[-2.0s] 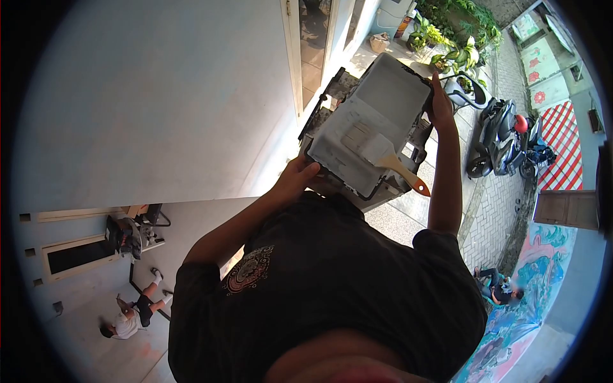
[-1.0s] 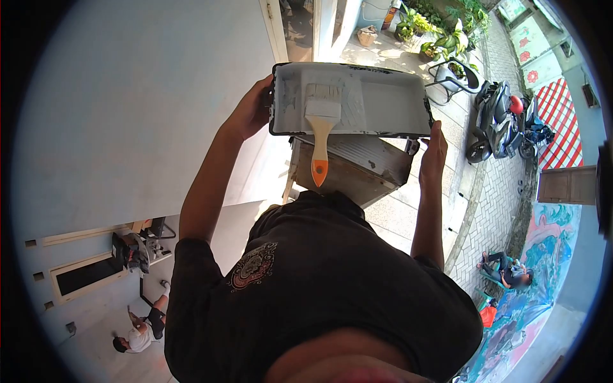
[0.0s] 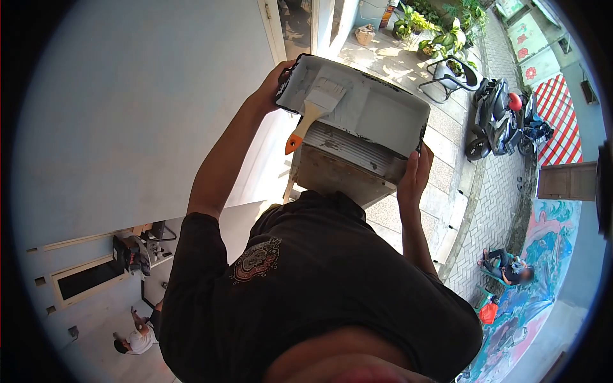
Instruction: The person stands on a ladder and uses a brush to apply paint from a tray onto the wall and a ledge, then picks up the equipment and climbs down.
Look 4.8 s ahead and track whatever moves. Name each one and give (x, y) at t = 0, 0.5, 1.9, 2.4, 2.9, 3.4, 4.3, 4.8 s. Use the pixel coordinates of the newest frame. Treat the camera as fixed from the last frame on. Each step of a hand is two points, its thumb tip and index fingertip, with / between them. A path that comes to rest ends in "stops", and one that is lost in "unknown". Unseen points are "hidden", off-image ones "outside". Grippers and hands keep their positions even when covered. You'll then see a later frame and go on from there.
left hand: (293, 60)/(308, 72) (288, 60)/(305, 79) (295, 134)/(301, 131) (292, 133)/(300, 129) (294, 140)/(298, 134) (290, 136)/(297, 132) (303, 147)/(301, 139) (296, 134)/(305, 140)
right hand: (413, 151)/(415, 140) (413, 149)/(424, 134) (408, 171)/(397, 161) (407, 175)/(398, 165) (405, 174)/(396, 165) (404, 174)/(396, 165) (408, 178)/(399, 166) (411, 176)/(401, 165)

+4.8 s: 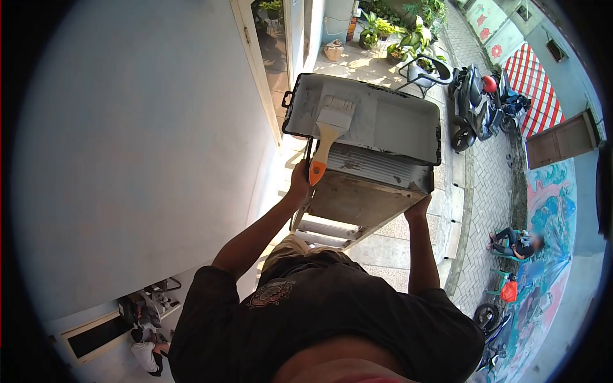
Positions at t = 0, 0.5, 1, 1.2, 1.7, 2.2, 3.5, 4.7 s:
left hand: (305, 160)/(315, 165) (302, 158)/(315, 159) (303, 157)/(316, 159) (303, 157)/(316, 159) (302, 156)/(316, 157) (300, 155)/(316, 151) (294, 149)/(307, 139) (297, 156)/(313, 149)

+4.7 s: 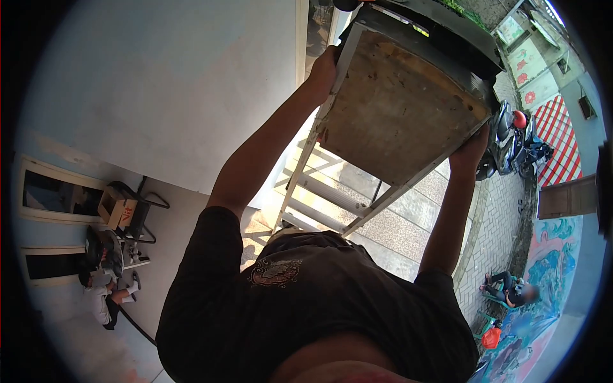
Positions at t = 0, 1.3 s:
left hand: (332, 47)/(350, 52) (343, 58)/(352, 65)
right hand: (482, 119)/(470, 102) (469, 149)/(465, 138)

